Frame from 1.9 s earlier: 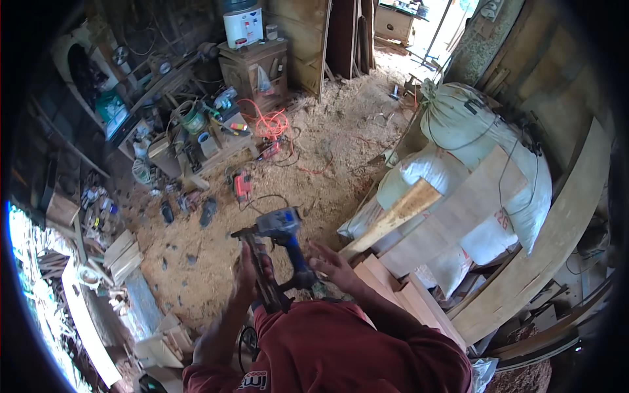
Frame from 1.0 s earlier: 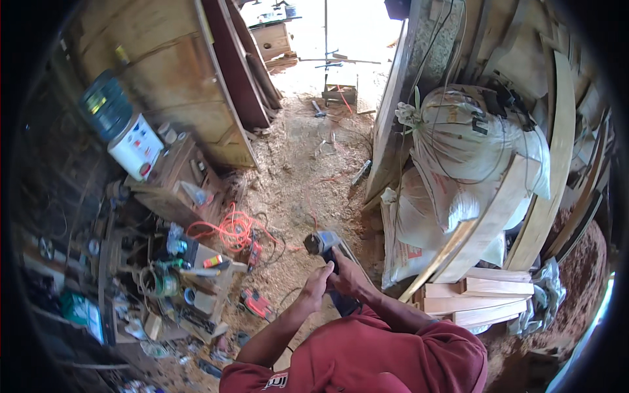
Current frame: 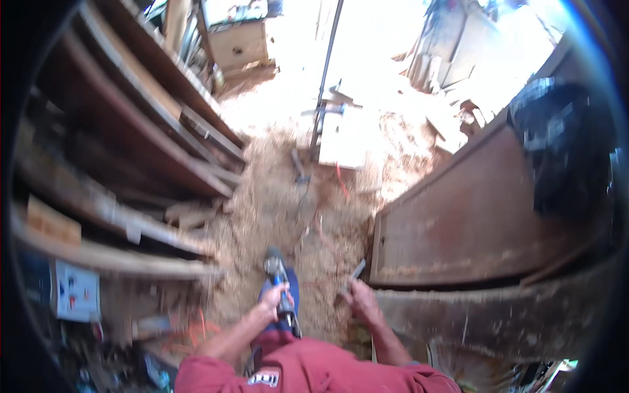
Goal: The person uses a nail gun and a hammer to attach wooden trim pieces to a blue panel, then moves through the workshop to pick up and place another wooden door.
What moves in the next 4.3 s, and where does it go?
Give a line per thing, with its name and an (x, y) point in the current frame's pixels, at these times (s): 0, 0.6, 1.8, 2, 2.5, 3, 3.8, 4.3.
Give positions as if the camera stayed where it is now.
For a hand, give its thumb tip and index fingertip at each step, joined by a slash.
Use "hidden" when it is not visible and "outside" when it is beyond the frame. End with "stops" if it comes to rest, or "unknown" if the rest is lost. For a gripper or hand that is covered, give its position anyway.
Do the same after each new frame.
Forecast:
blue and grey nail gun: (279, 285) (253, 176) (314, 92) (345, 68) (375, 28) (372, 7) (387, 54) (387, 111)
orange air hose: (342, 182) (342, 182) (299, 179) (302, 159) (311, 141) (324, 118) (354, 121) hidden
left hand: (287, 284)/(286, 291) (261, 186)/(259, 188) (318, 96)/(314, 99) (347, 73)/(342, 76) (376, 31)/(374, 35) (374, 11)/(370, 14) (385, 60)/(385, 60) (368, 99)/(368, 99)
right hand: (343, 291)/(348, 277) (306, 208)/(309, 202) (331, 128)/(326, 130) (335, 102)/(333, 105) (346, 54)/(350, 57) (342, 47)/(347, 43) (383, 49)/(398, 56) (383, 109)/(386, 115)

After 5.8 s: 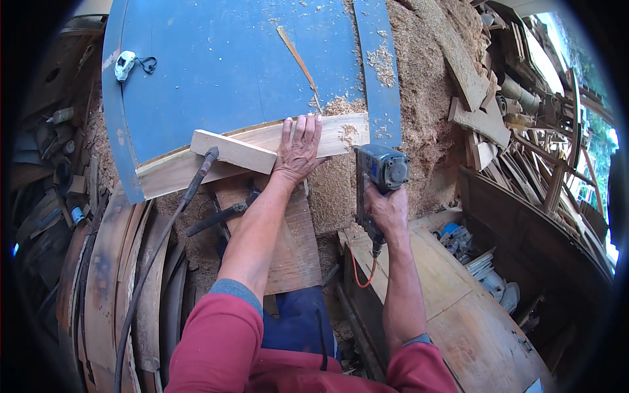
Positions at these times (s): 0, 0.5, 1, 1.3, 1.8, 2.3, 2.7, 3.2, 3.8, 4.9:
blue and grey nail gun: (377, 182) (378, 181) (384, 169) (384, 148) (385, 145) (368, 166) (343, 169) (336, 163) (301, 150) (308, 180)
orange air hose: (364, 284) (364, 284) (367, 276) (375, 268) (376, 273) (357, 283) (348, 290) (349, 297) (332, 290) (328, 302)
right hand: (370, 185)/(372, 182) (368, 185)/(370, 183) (376, 172)/(379, 171) (376, 151)/(378, 158) (376, 150)/(379, 152) (359, 174)/(360, 173) (336, 175)/(340, 174) (324, 175)/(337, 161) (292, 162)/(300, 145) (302, 188)/(306, 183)

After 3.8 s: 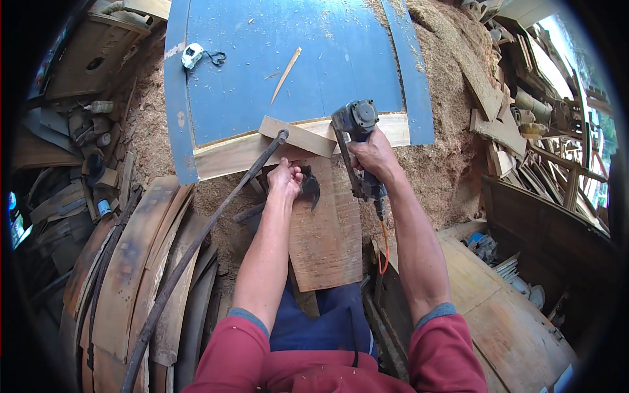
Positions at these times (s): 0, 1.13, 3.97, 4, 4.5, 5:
blue and grey nail gun: (358, 138) (363, 163) (259, 168) (261, 167) (253, 166) (253, 163)
orange air hose: (383, 265) (379, 279) (242, 283) (243, 282) (222, 278) (222, 280)
left hand: (283, 158)/(289, 161) (282, 157)/(289, 161) (187, 245)/(191, 246) (190, 251)/(194, 253) (198, 251)/(202, 249) (201, 259)/(204, 259)
right hand: (351, 146)/(356, 135) (359, 169)/(361, 167) (243, 167)/(267, 163) (248, 164)/(273, 162) (243, 163)/(253, 164) (244, 161)/(255, 163)

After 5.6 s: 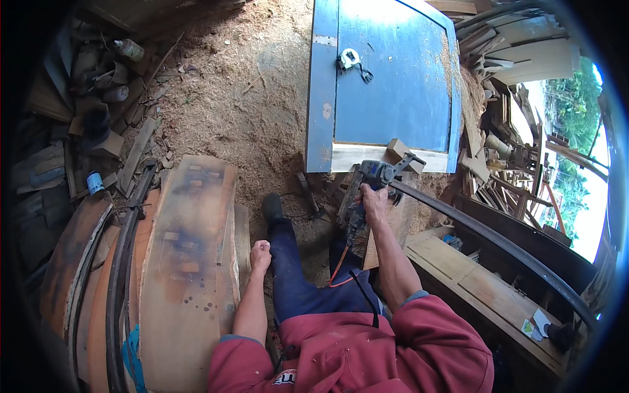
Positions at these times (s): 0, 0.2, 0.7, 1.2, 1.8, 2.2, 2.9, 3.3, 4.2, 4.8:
blue and grey nail gun: (366, 187) (367, 188) (357, 173) (357, 173) (354, 189) (374, 196) (375, 175) (376, 174) (366, 182) (378, 174)
left hand: (267, 243)/(267, 244) (265, 245)/(265, 245) (262, 246)/(260, 245) (263, 250)/(262, 251) (264, 249)/(262, 249) (256, 252)/(254, 251) stops
right hand: (364, 185)/(363, 189) (363, 187)/(362, 191) (355, 174)/(360, 173) (353, 176)/(357, 172) (349, 193)/(357, 187) (367, 198)/(374, 195) (369, 175)/(375, 176) (370, 174)/(371, 179) (360, 184)/(376, 176) (373, 175)/(387, 177)

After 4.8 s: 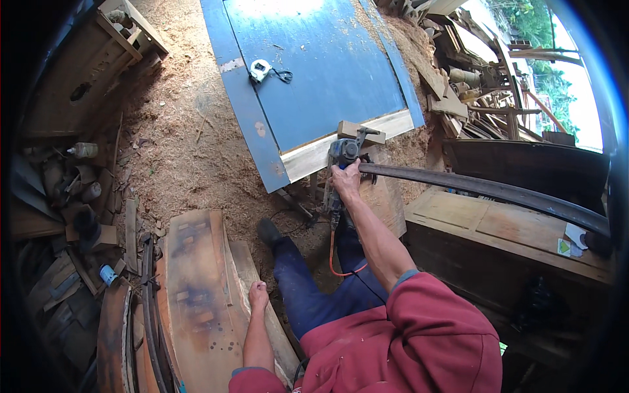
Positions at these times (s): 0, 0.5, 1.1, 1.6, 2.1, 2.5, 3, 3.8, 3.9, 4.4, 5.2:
blue and grey nail gun: (341, 162) (331, 183) (411, 205) (412, 160) (377, 152) (370, 152) (380, 152) (395, 134) (394, 133) (392, 129) (393, 135)
orange air hose: (332, 267) (364, 264) hidden hidden hidden hidden hidden hidden hidden hidden hidden
left hand: (264, 283)/(261, 282) (262, 274)/(260, 274) (513, 216)/(514, 175) (524, 190)/(501, 176) (531, 192)/(513, 180) (525, 193)/(504, 183) (527, 196)/(507, 182) (532, 202)/(508, 189) stops
right hand: (336, 166)/(352, 161) (328, 197)/(340, 174) (415, 219)/(418, 204) (410, 165)/(413, 155) (374, 160)/(381, 146) (369, 162)/(376, 148) (380, 162)/(384, 148) (396, 139)/(396, 129) (394, 137)/(395, 129) (393, 139)/(397, 132) (397, 146)/(399, 135)

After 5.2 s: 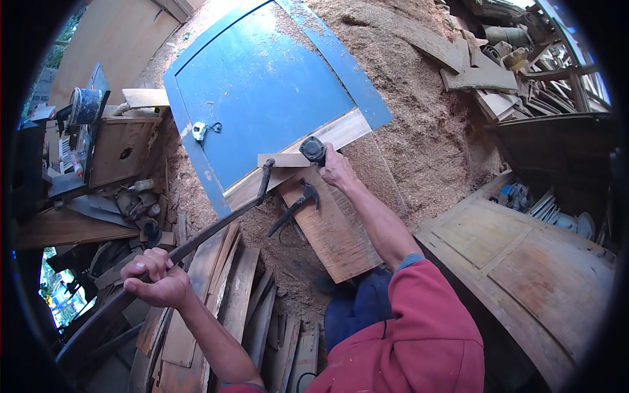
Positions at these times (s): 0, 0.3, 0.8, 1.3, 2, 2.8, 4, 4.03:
blue and grey nail gun: (314, 153) (348, 142) (372, 135) (367, 134) (361, 209) (329, 280) (399, 355) (402, 357)
orange air hose: hidden hidden (401, 232) hidden hidden hidden (378, 381) (379, 383)
left hand: (124, 287)/(140, 267) (126, 288)/(142, 268) (127, 285)/(144, 266) (132, 288)/(149, 267) (154, 240)/(167, 229) (326, 284)/(335, 289) (408, 341)/(402, 343) (411, 342)/(406, 344)
right hand: (322, 165)/(328, 150) (343, 149)/(356, 137) (366, 137)/(378, 128) (364, 135)/(374, 121) (360, 219)/(357, 196) (331, 316)/(336, 294) (377, 373)/(377, 367) (380, 375)/(379, 370)

